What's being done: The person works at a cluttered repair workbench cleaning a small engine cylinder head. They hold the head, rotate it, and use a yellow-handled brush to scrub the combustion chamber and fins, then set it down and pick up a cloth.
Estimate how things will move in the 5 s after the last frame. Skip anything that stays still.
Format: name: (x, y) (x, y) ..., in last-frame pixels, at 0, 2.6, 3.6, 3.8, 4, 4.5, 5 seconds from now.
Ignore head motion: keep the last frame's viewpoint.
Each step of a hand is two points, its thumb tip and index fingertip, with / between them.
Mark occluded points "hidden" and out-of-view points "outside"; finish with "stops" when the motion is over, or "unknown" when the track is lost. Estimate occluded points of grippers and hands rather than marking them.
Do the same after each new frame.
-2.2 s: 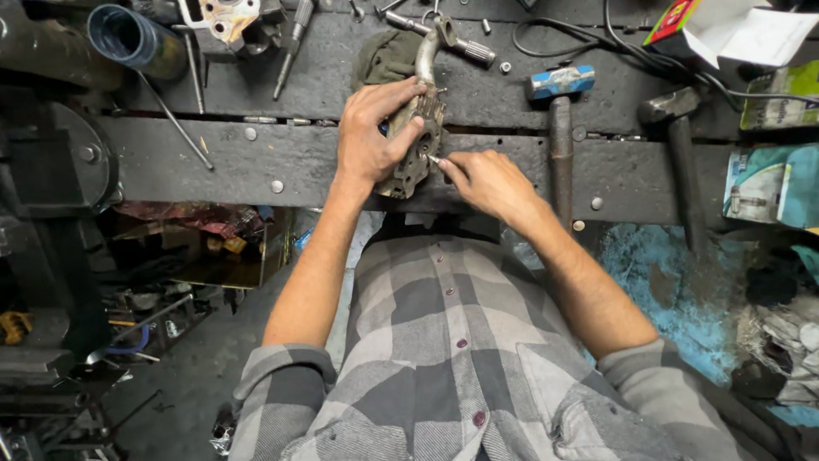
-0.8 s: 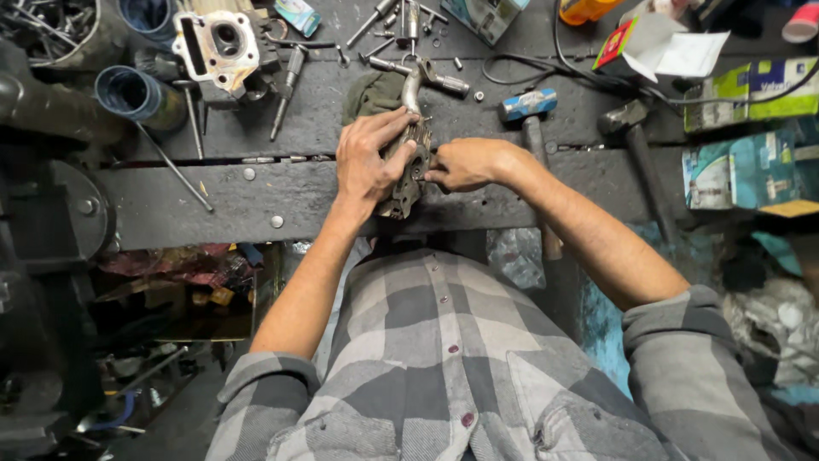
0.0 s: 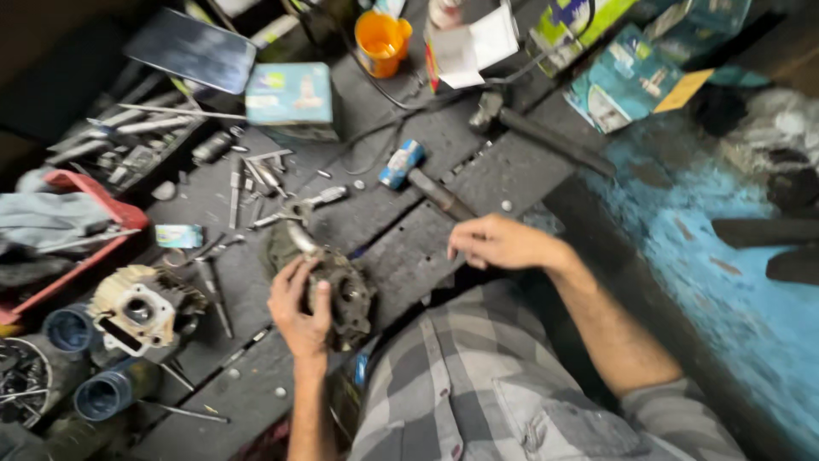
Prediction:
small engine cylinder head with intake pipe: (335, 297) hidden (348, 270) stops
yellow-handled brush with thin metal tip: hidden hidden (437, 224) (433, 208) (427, 220) (393, 242) (394, 252)
left hand: (323, 282)/(311, 261) (284, 265)/(268, 256) (352, 254)/(326, 240) (354, 248)/(331, 237) (348, 246)/(327, 240) (327, 244)/(307, 244) (336, 245)/(313, 238)
right hand: (453, 246)/(454, 262) outside (438, 236)/(427, 223) (437, 221)/(429, 212) (425, 226)/(423, 223) (391, 246)/(394, 240) (394, 261)/(395, 250)

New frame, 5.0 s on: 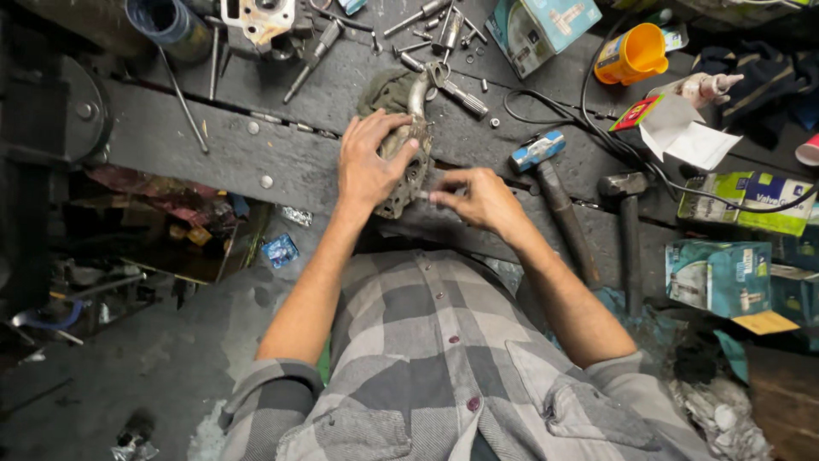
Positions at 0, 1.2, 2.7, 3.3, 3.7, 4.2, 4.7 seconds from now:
yellow-handled brush with thin metal tip: (435, 196) (442, 206) (449, 189) (439, 213) (437, 210) (443, 198) hidden
left hand: (417, 141)/(409, 116) (427, 161)/(421, 136) (420, 156)/(418, 132) (430, 157)/(426, 133) stops
right hand: (429, 201)/(436, 196) (440, 203)/(456, 207) (440, 194)/(460, 192) (440, 209)/(460, 209) (438, 208)/(455, 209) (438, 204)/(452, 206) (437, 206)/(457, 211)

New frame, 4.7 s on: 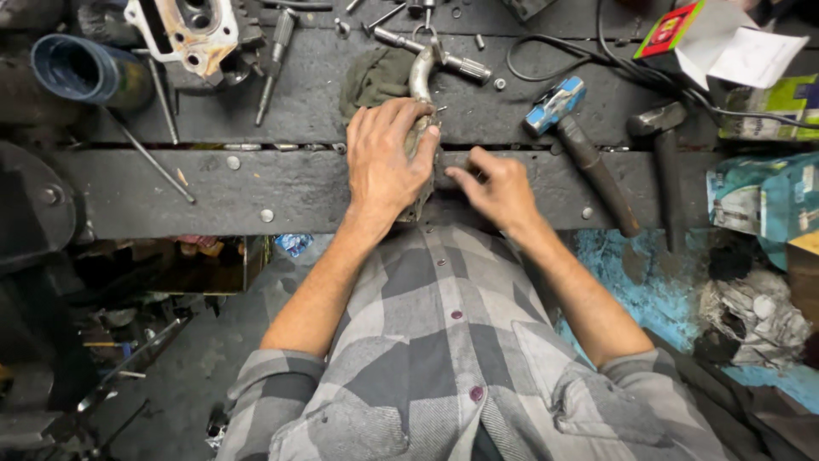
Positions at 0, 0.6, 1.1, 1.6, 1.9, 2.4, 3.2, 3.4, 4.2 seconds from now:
yellow-handled brush with thin metal tip: hidden hidden (466, 147) (484, 170) (448, 168) hidden hidden hidden (574, 179)
left hand: (432, 131)/(426, 110) (431, 131)/(426, 109) (432, 122)/(424, 100) (433, 124)/(425, 102) (431, 123)/(426, 101) (429, 118)/(425, 97) (425, 119)/(423, 99) (419, 138)/(415, 110) (427, 77)/(405, 84)
right hand: (447, 180)/(469, 180) (447, 175)/(469, 171) (461, 155)/(484, 155) (452, 160)/(471, 159) (446, 169)/(460, 166) (445, 157)/(461, 152) (443, 160)/(457, 167) (489, 155)/(490, 153) (574, 148)/(537, 148)

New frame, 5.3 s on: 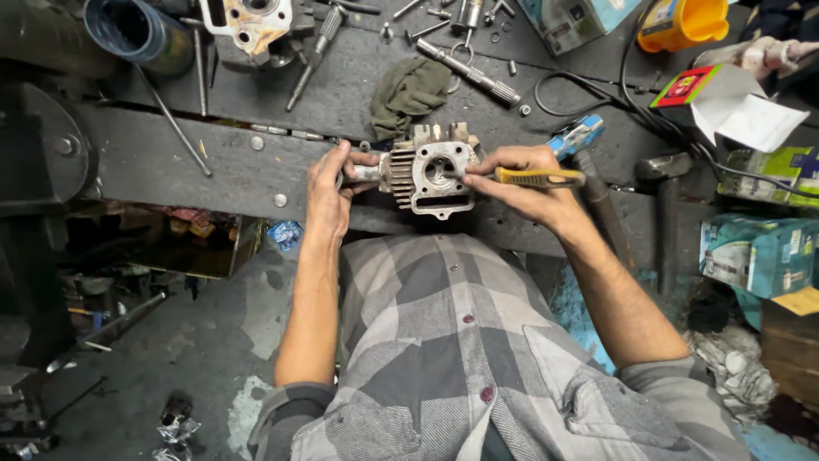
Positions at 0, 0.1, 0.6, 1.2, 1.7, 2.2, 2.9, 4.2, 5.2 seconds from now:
yellow-handled brush with thin metal tip: (522, 177) (520, 183) (517, 176) (525, 161) (533, 163) (525, 198) (500, 207) (509, 184) (512, 165)
right hand: (471, 184)/(471, 174) (470, 187)/(470, 176) (467, 181)/(467, 171) (472, 174)/(479, 167) (484, 181)/(488, 172) (471, 189)/(477, 182) (463, 193)/(461, 181) (462, 191)/(465, 181) (470, 181)/(470, 170)

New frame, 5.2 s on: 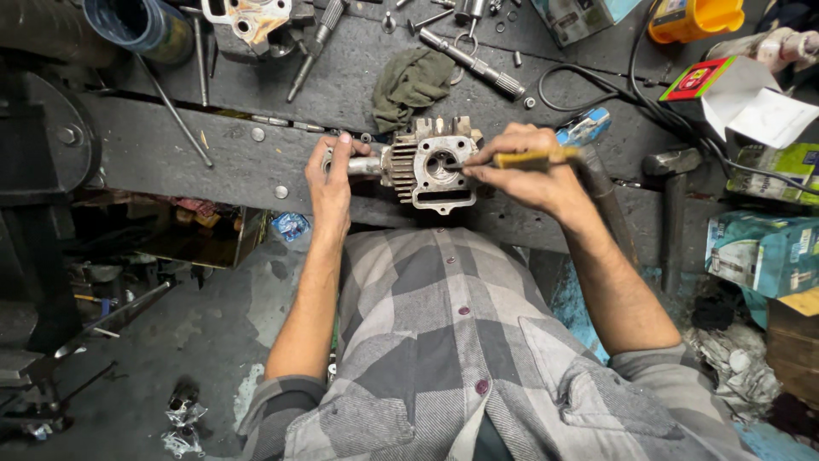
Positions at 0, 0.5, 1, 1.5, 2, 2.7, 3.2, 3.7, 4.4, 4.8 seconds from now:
yellow-handled brush with thin metal tip: (516, 159) (516, 156) (523, 152) (523, 164) (510, 182) (498, 200) (548, 162) (505, 208) (496, 270) (464, 253)
left hand: (345, 136)/(354, 152) (345, 136)/(354, 151) (347, 134)/(358, 148) (347, 133)/(358, 148) (349, 132)/(359, 146) (347, 128)/(358, 142) (348, 122)/(359, 133) (349, 127)/(359, 139) stops
right hand: (472, 175)/(473, 163) (473, 174)/(470, 161) (477, 171)/(478, 161) (474, 177)/(473, 166) (468, 174)/(472, 165) (460, 174)/(467, 172) (490, 159)/(494, 148) (469, 179)/(478, 175) (457, 249)/(488, 249) (439, 237)/(464, 234)

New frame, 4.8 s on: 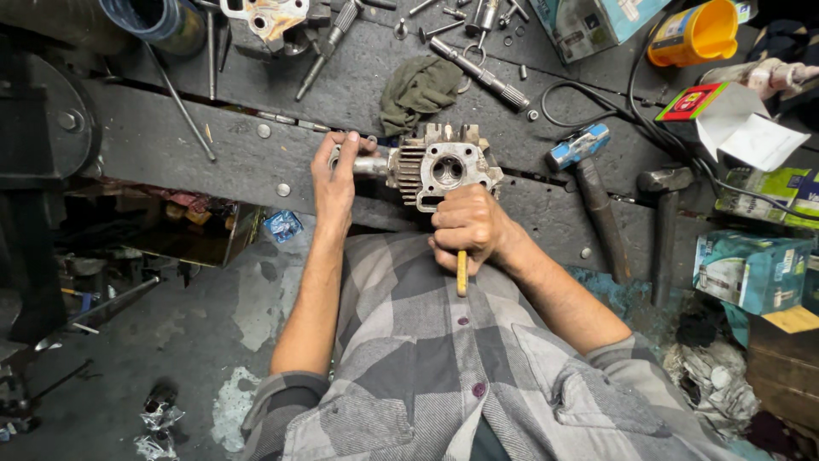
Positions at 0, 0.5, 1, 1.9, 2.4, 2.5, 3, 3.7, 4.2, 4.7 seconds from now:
yellow-handled brush with thin metal tip: (462, 259) (451, 259) (457, 271) (450, 226) (552, 145) (573, 143) (527, 161) (558, 203) (546, 184) (537, 155)
left hand: (353, 135)/(362, 146) (354, 134)/(362, 148) (354, 138)/(364, 152) (349, 124)/(365, 139) (353, 111)/(366, 122) (352, 109)/(364, 119) (338, 106)/(355, 120) (352, 108)/(361, 141) stops
right hand: (438, 243)/(464, 240) (425, 240)/(450, 238) (429, 252)/(453, 248) (436, 229)/(462, 212) (524, 155)/(531, 162) (551, 152)/(554, 159) (506, 173)/(518, 175) (513, 212)/(537, 209) (515, 192)/(532, 191) (511, 166)/(523, 169)

